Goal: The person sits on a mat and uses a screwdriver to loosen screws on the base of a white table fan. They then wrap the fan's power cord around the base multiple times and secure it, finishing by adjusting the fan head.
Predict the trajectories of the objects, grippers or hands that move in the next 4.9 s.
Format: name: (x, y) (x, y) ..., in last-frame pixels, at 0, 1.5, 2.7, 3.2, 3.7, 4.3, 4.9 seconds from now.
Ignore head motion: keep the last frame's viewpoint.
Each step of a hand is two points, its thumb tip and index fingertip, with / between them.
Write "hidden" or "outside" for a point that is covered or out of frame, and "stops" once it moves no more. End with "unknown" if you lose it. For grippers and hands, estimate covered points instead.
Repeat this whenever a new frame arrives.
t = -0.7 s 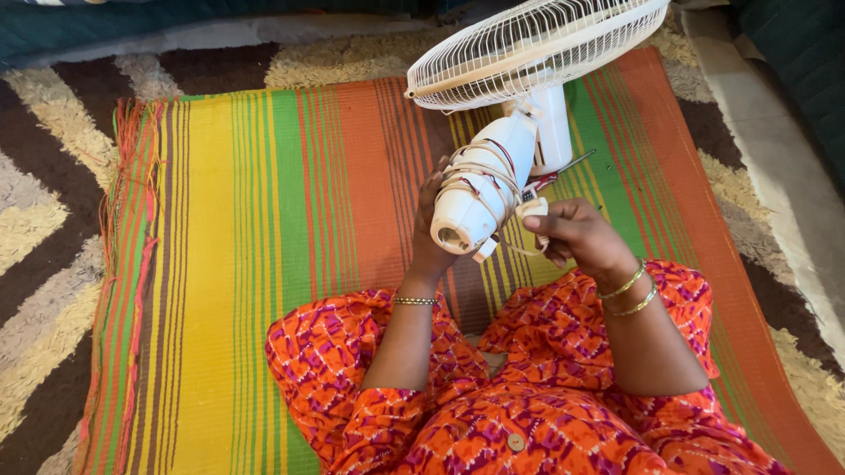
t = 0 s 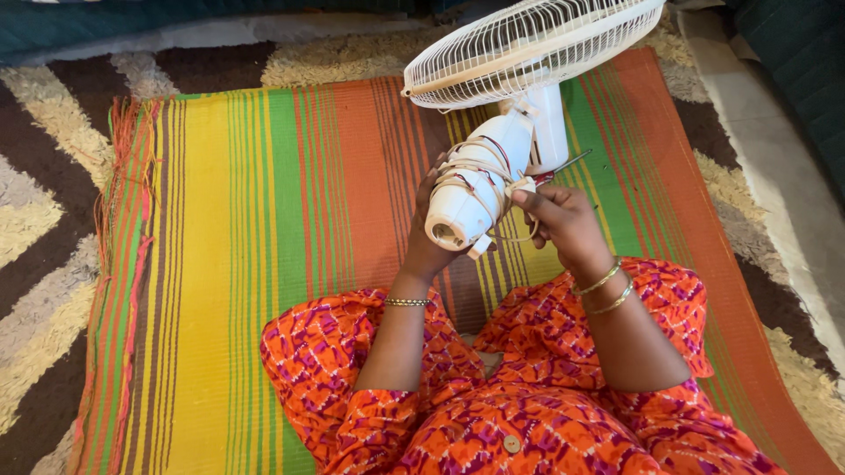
white table fan: (519, 116) (510, 117) (504, 120) (513, 127) (536, 163) (538, 179) (545, 157)
white power cord with plug: (486, 182) (473, 160) (450, 169) (474, 172) (477, 192) (485, 234) (464, 217)
left hand: (492, 238)/(434, 170) (497, 229)/(433, 163) (487, 227)/(431, 175) (487, 262)/(485, 204) (457, 287)/(443, 218) (470, 272)/(451, 232) (470, 279)/(423, 232)
right hand: (517, 194)/(534, 220) (495, 170)/(516, 162) (469, 163)/(476, 157) (504, 167)/(505, 155) (496, 214)/(521, 180) (543, 224)/(557, 222) (473, 192)/(486, 163)

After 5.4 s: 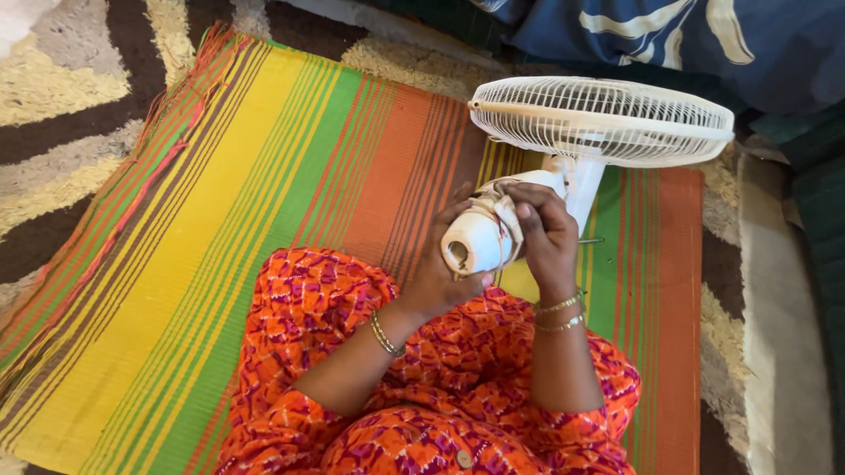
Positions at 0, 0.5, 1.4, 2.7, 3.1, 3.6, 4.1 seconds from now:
white table fan: (561, 168) (561, 159) (600, 165) (591, 157) (571, 160) (553, 164) (531, 168)
white power cord with plug: (499, 211) (502, 194) (518, 206) (468, 186) (430, 164) (384, 175) (378, 191)
left hand: (490, 275)/(467, 204) (493, 259)/(459, 180) (483, 268)/(476, 197) (419, 205)/(441, 182) (367, 161)/(404, 141) (329, 193)/(357, 159) (355, 182)/(374, 175)
right hand: (520, 207)/(512, 190) (524, 208)/(531, 156) (727, 204)/(709, 196) (643, 112)/(677, 85) (616, 130)/(642, 117) (550, 184)/(583, 159) (505, 206)/(513, 176)

